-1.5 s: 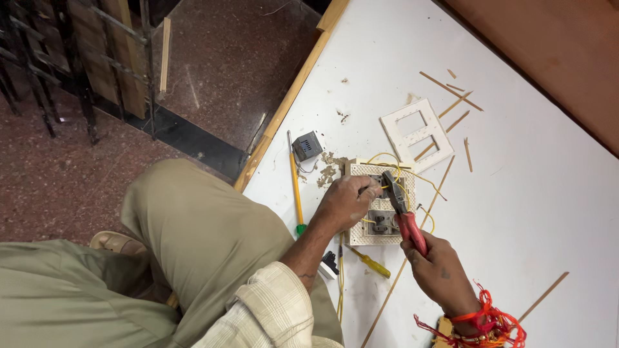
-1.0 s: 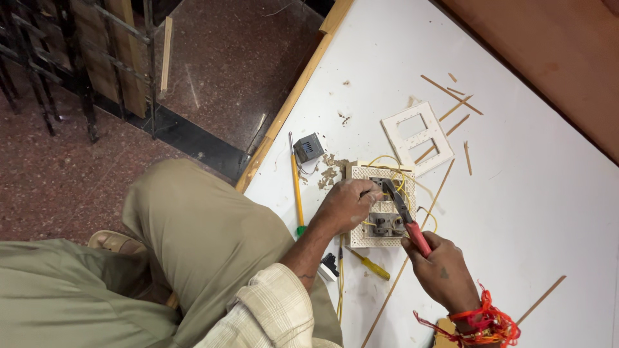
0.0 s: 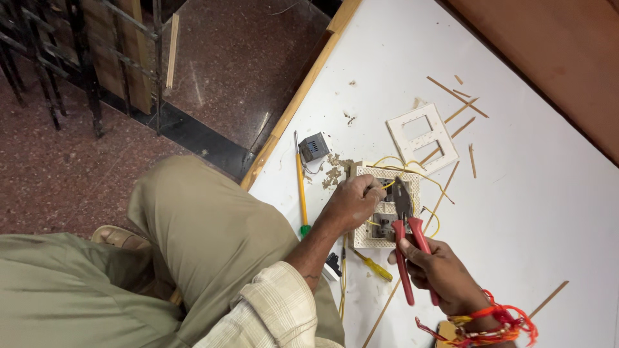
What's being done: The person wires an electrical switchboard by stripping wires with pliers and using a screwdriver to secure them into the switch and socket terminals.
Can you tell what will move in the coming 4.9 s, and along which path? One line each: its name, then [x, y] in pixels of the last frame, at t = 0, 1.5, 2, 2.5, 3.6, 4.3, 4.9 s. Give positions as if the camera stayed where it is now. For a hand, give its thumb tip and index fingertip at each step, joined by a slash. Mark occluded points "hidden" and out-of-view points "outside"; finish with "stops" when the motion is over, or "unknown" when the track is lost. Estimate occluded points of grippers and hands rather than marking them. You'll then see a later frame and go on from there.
red-handled pliers: [406, 227] [397, 223] [399, 249] [357, 282] stops
small yellow screwdriver: [373, 266] [373, 266] [373, 266] [373, 266] hidden hidden [408, 206]
short yellow wire: [387, 185] [371, 195] hidden hidden hidden hidden hidden
left hand: [380, 191]/[379, 198] [386, 212]/[361, 212] [379, 180]/[369, 180] [377, 184]/[376, 185] [375, 189]/[380, 184] [369, 195]/[375, 195] [369, 197]/[378, 193]
right hand: [399, 239]/[391, 253] [393, 239]/[394, 257] [394, 263]/[392, 248] [364, 292]/[373, 278] [392, 195]/[389, 179] [399, 210]/[396, 191] [389, 211]/[386, 202]

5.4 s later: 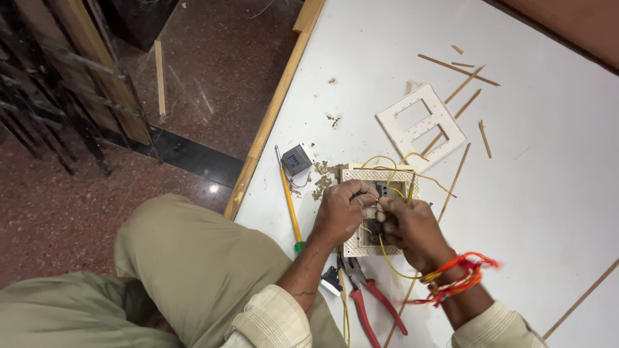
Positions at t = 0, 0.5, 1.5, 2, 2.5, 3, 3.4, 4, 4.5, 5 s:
small yellow screwdriver: [410, 194] [389, 225] [397, 204] [402, 194] [394, 189] [403, 178] [409, 199] [393, 191] [381, 185] [386, 187]
short yellow wire: [373, 203] [374, 201] [375, 198] [371, 194] [370, 195] [361, 192] [357, 193] hidden hidden hidden
left hand: [366, 206]/[374, 197] [368, 202]/[374, 194] [369, 200]/[372, 198] [364, 194]/[367, 193] [367, 198]/[365, 195] [352, 195]/[354, 190] [352, 196]/[353, 189] [350, 190]/[352, 191] [356, 192]/[355, 184] [358, 194]/[358, 190]
right hand: [384, 202]/[385, 211] [386, 210]/[387, 198] [386, 193]/[388, 190] [379, 195]/[376, 194] [377, 192]/[377, 194] [402, 185]/[398, 171] [393, 200]/[400, 189] [375, 183]/[390, 190] [374, 189]/[379, 181] [383, 192]/[392, 185]

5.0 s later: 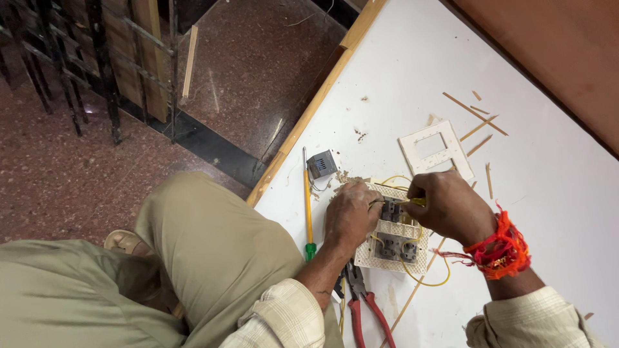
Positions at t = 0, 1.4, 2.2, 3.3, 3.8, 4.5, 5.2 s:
small yellow screwdriver: [414, 201] [414, 202] hidden hidden hidden hidden [459, 246]
left hand: [379, 205]/[378, 201] [377, 204]/[372, 183] [372, 201]/[361, 172] [374, 206]/[364, 177] [371, 204]/[362, 178] [371, 200]/[363, 175] [376, 192]/[364, 172]
right hand: [408, 206]/[416, 201] [399, 203]/[413, 192] [399, 201]/[424, 210] [401, 205]/[414, 208] [404, 204]/[417, 204] [398, 196]/[417, 206] [426, 243]/[429, 234]

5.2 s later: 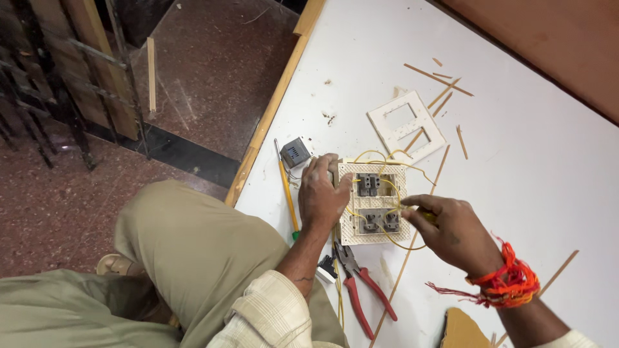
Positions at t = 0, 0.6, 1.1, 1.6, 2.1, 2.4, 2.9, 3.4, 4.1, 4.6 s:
red-handled pliers: [357, 278] [357, 278] [357, 278] [357, 278] [357, 278] [355, 277] [383, 289] [399, 274] [393, 273] [401, 268]
small yellow screwdriver: [424, 215] [439, 214] [421, 213] [403, 241] [372, 269] [383, 278] stops
long yellow wire: [407, 247] [403, 239] [389, 204] [379, 184] [372, 171] [371, 163] [387, 187] [399, 217] [414, 216] [407, 223]
left hand: [350, 176]/[334, 158] [385, 206]/[385, 192] [401, 223]/[399, 221] [374, 188]/[381, 189] [369, 181]/[375, 179] [370, 182]/[374, 173] [382, 196]/[379, 180] [360, 221]/[374, 213] [395, 224]/[393, 219] [382, 222]/[395, 221]
right hand: [402, 218]/[406, 209] [428, 213]/[418, 210] [410, 204]/[401, 204] [400, 210]/[387, 219] [368, 272]/[374, 262] [346, 308]/[372, 266] [386, 304]/[378, 299] [391, 290]/[384, 299] [384, 285]/[378, 296] [396, 281]/[385, 281]

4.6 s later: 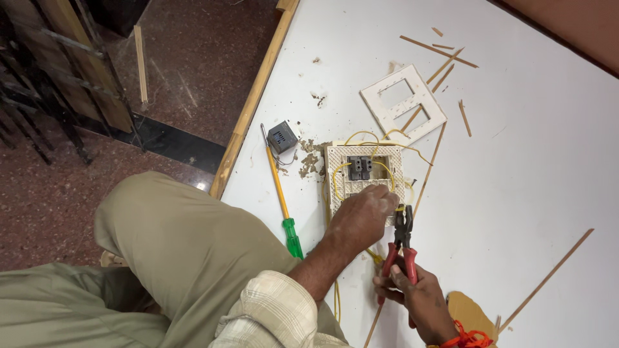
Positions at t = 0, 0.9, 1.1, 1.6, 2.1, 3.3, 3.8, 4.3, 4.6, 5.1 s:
red-handled pliers: [400, 253] [411, 243] [410, 242] [408, 245] [406, 244] [405, 241] [407, 232] [410, 233] [405, 230] [400, 240]
long yellow wire: [402, 207] [400, 211] [415, 201] [410, 202] [408, 199] [399, 199] [394, 201] [389, 203] [386, 200] [391, 204]
left hand: [378, 207]/[391, 205] [380, 205]/[386, 203] [400, 228]/[398, 213] [392, 212]/[393, 214] [390, 209]/[387, 211] [389, 202]/[385, 204] [390, 204]/[384, 204] [408, 232]/[381, 204] [406, 220]/[378, 203] [393, 208]/[376, 209]
right hand: [395, 266]/[384, 266] [407, 254]/[400, 252] [402, 254]/[398, 253] [394, 257]/[393, 266] [400, 254]/[393, 255] [398, 251]/[389, 249] [404, 244]/[409, 242] [403, 240]/[407, 253] [401, 238]/[404, 255] [396, 246]/[392, 268]

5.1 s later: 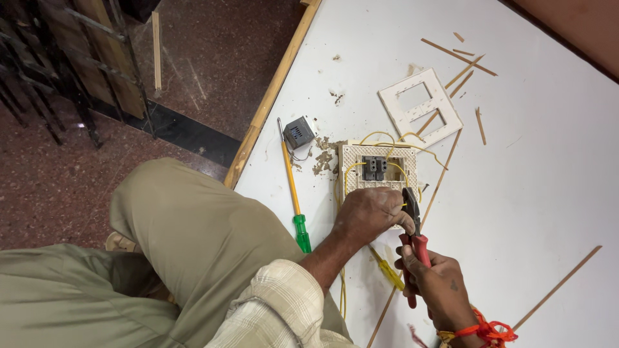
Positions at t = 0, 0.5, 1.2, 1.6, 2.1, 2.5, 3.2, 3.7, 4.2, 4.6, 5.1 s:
red-handled pliers: [414, 242] [441, 227] [415, 233] [415, 233] [415, 233] [412, 232] [413, 238] [404, 229] [401, 225] [404, 226] [451, 216]
left hand: [405, 209]/[387, 210] [393, 200]/[388, 198] [402, 199]/[398, 194] [403, 191]/[417, 165] [393, 184]/[389, 180] [393, 187]/[393, 180] [392, 187]/[389, 184] [391, 189]/[386, 188] [390, 188]/[384, 187] [391, 187]/[384, 192] [395, 187]/[392, 185]
right hand: [405, 247]/[399, 269] [427, 235]/[429, 241] [437, 187]/[456, 174] [428, 190]/[426, 183] [418, 220]/[436, 222] [397, 243]/[427, 218] [409, 246]/[400, 245] [395, 238]/[393, 240] [394, 234]/[391, 245] [394, 230]/[391, 242] [437, 222]/[429, 218]

